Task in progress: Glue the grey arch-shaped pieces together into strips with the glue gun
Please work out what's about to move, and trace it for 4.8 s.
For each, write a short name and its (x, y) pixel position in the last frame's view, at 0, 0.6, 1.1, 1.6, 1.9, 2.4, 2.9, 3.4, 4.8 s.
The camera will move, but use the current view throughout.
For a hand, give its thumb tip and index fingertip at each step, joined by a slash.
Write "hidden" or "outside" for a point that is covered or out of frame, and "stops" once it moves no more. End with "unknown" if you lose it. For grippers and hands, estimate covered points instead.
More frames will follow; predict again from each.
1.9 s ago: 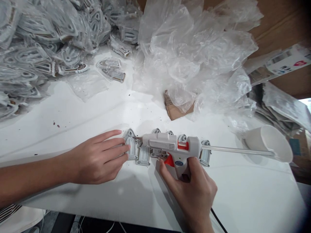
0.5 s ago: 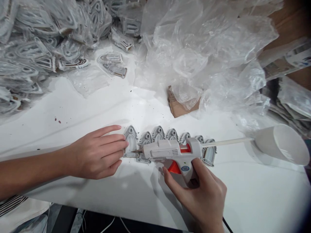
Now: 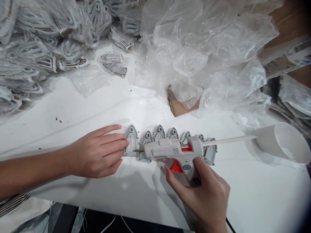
white glue gun with red trigger: (179, 151) (181, 152) (184, 150) (185, 148) (185, 148) (187, 147) (191, 145) (190, 145) (261, 170)
grey arch-shaped piece: (131, 140) (131, 140) (131, 140) (131, 140) (131, 140) (131, 140) (131, 140) (131, 140) (133, 147)
left hand: (120, 157)/(121, 155) (120, 156)/(121, 154) (120, 157)/(123, 155) (120, 157)/(123, 155) (121, 157)/(123, 155) (121, 156)/(122, 155) (120, 157)/(122, 155) (120, 156)/(123, 154) (131, 155)/(141, 126)
right hand: (168, 164)/(189, 171) (172, 166)/(192, 171) (172, 165)/(194, 174) (169, 163)/(195, 176) (167, 164)/(194, 175) (170, 165)/(191, 174) (172, 164)/(187, 169) (171, 163)/(185, 168) (247, 177)/(258, 194)

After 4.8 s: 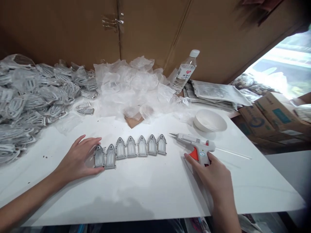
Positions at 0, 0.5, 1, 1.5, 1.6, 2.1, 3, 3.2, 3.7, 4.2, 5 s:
grey arch-shaped piece: (99, 157) (96, 161) (105, 163) (108, 161) (108, 161) hidden hidden hidden (103, 165) (117, 152) (122, 148)
grey arch-shaped piece: (110, 157) (110, 157) (110, 157) (99, 165) (95, 168) (71, 185) (86, 186) (86, 186) hidden hidden hidden
grey arch-shaped piece: (162, 145) (162, 145) (162, 145) (160, 144) (160, 144) (159, 141) (144, 182) (147, 184) (160, 151) (148, 142) (138, 144)
left hand: (101, 165)/(101, 140) (100, 169)/(97, 143) (111, 173)/(108, 143) (113, 173)/(115, 140) (113, 174)/(112, 139) outside/(86, 158) (28, 224)/(96, 157) (31, 220)/(97, 160) (113, 175)/(98, 139) (125, 163)/(124, 133) (125, 161)/(130, 131)
right hand: (186, 153)/(201, 164) (187, 155)/(198, 160) (193, 157)/(201, 148) (166, 159)/(163, 142) (163, 157)/(162, 143) (163, 154)/(157, 136) outside/(142, 167) outside/(144, 163) (163, 172)/(153, 141) (151, 157)/(148, 137) (141, 160)/(137, 141)

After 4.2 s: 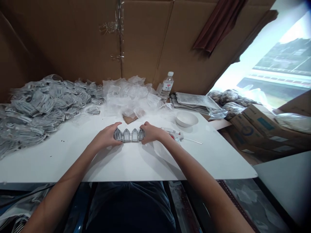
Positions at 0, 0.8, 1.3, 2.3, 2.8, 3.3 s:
grey arch-shaped piece: (118, 135) (121, 132) (126, 135) hidden hidden (168, 166)
grey arch-shaped piece: (141, 135) (133, 135) (170, 131) (223, 218) hidden hidden
left hand: (123, 142)/(123, 123) (123, 140)/(127, 122) (128, 142)/(132, 125) unknown
right hand: (142, 142)/(141, 130) (135, 144)/(132, 132) (170, 145)/(158, 125) (230, 207)/(222, 205) unknown

